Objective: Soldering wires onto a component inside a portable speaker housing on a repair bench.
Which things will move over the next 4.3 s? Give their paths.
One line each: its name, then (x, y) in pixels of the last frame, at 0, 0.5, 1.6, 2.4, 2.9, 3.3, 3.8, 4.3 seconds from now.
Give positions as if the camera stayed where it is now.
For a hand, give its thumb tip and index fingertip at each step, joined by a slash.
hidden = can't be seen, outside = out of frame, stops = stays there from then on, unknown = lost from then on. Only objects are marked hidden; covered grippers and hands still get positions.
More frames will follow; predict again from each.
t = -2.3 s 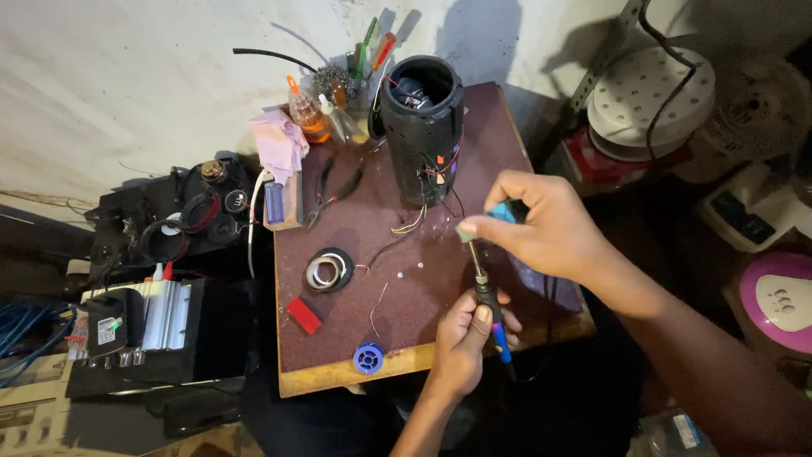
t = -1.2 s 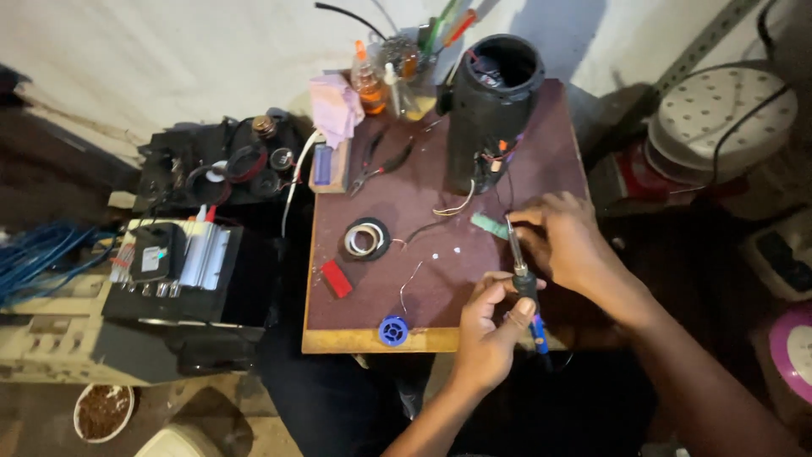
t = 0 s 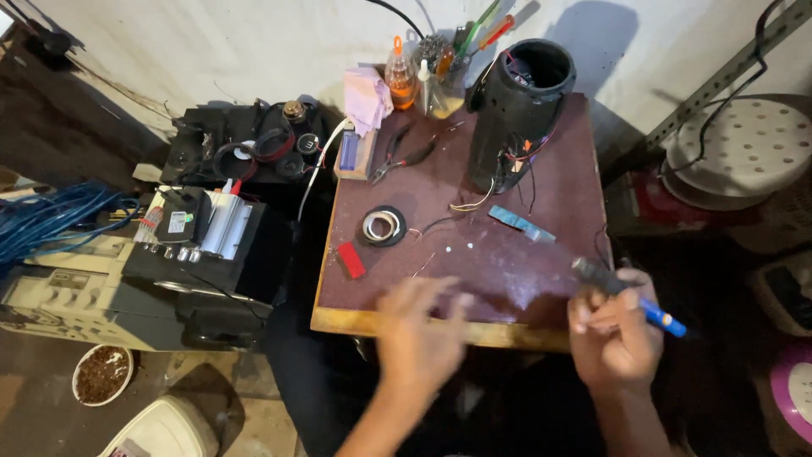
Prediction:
blue-handled soldering iron: (606, 281) (544, 275) (567, 247) (560, 254) (543, 264) (543, 267) (554, 265) (547, 270)
left hand: (466, 298)/(460, 283) (423, 275)/(417, 274) (422, 278)/(414, 272) (430, 261)/(421, 256) (426, 275)/(420, 255) (439, 266)/(436, 260) (432, 251)/(428, 259) (420, 306)/(402, 281)
right hand: (629, 297)/(622, 280) (563, 279)/(551, 261) (596, 253)/(576, 236) (562, 264)/(563, 240) (546, 276)/(549, 253) (548, 278)/(550, 255) (554, 279)/(561, 255) (549, 284)/(557, 260)

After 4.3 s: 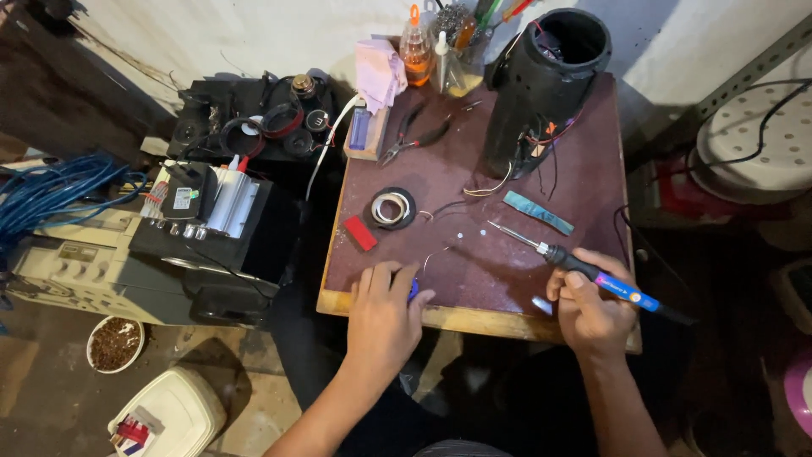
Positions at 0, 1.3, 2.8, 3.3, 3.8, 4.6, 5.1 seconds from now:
blue spool of solder wire: (412, 289) (426, 256) stops
left hand: (433, 294)/(414, 267) (451, 231)/(461, 224) (473, 228)/(472, 223) (472, 228)/(471, 225) stops
right hand: (568, 277)/(578, 252) (593, 278)/(586, 250) (573, 278)/(569, 250) (579, 277)/(576, 249) stops

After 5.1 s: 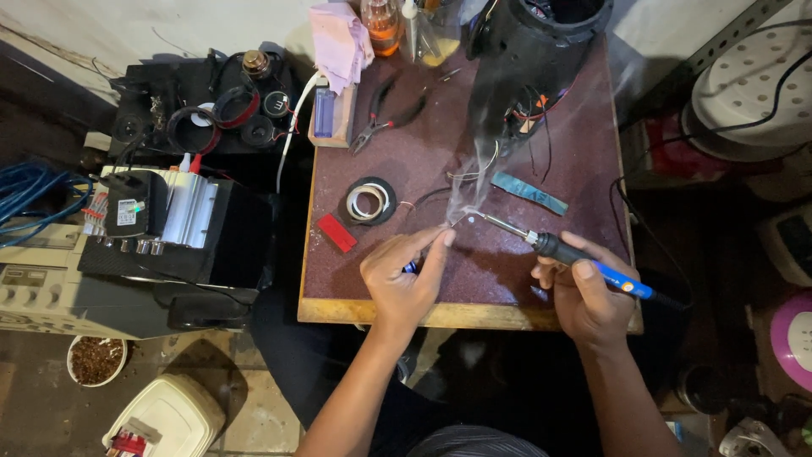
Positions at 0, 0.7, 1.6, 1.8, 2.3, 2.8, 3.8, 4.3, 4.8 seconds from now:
blue-handled soldering iron: (556, 248) (559, 249) (555, 249) (554, 250) (556, 248) (552, 249) (587, 239) (590, 266) (613, 256)
blue spool of solder wire: (409, 267) (407, 266) (408, 266) (408, 266) (408, 265) (409, 265) (405, 271) (369, 278) (405, 271)
left hand: (453, 231)/(451, 229) (455, 229)/(454, 228) (456, 228)/(453, 226) (456, 228)/(453, 227) (452, 230)/(449, 228) (457, 229)/(453, 224) (444, 235)/(444, 228) (395, 242)/(402, 237) (439, 241)/(444, 233)
right hand: (580, 267)/(566, 233) (581, 266)/(568, 234) (579, 265)/(564, 234) (579, 265)/(562, 234) (579, 263)/(564, 232) (575, 265)/(561, 233) (614, 246)/(589, 222) (627, 267)/(602, 254) (638, 255)/(618, 245)

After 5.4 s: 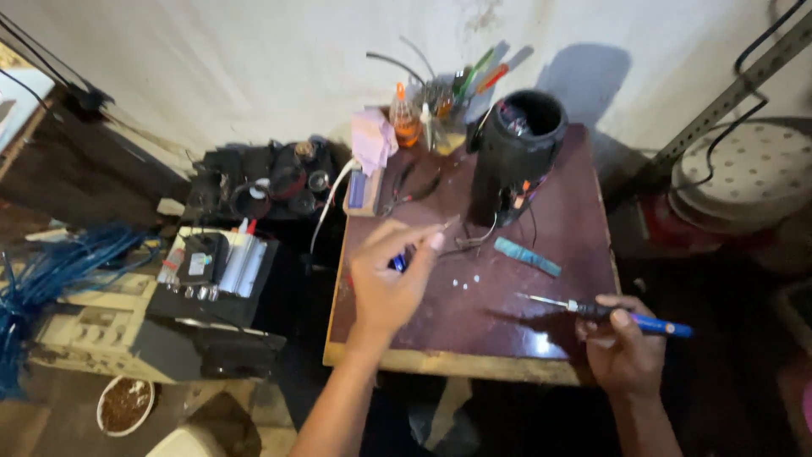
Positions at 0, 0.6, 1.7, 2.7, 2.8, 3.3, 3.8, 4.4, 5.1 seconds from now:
blue-handled soldering iron: (596, 311) (569, 304) (496, 286) stops
blue spool of solder wire: (398, 261) (395, 322) (391, 312) stops
left hand: (435, 236)/(440, 229) (412, 296)/(414, 289) (413, 289)/(414, 285) stops
right hand: (617, 314)/(603, 301) (584, 313)/(576, 292) (493, 299)/(490, 281) (492, 290)/(491, 277) stops

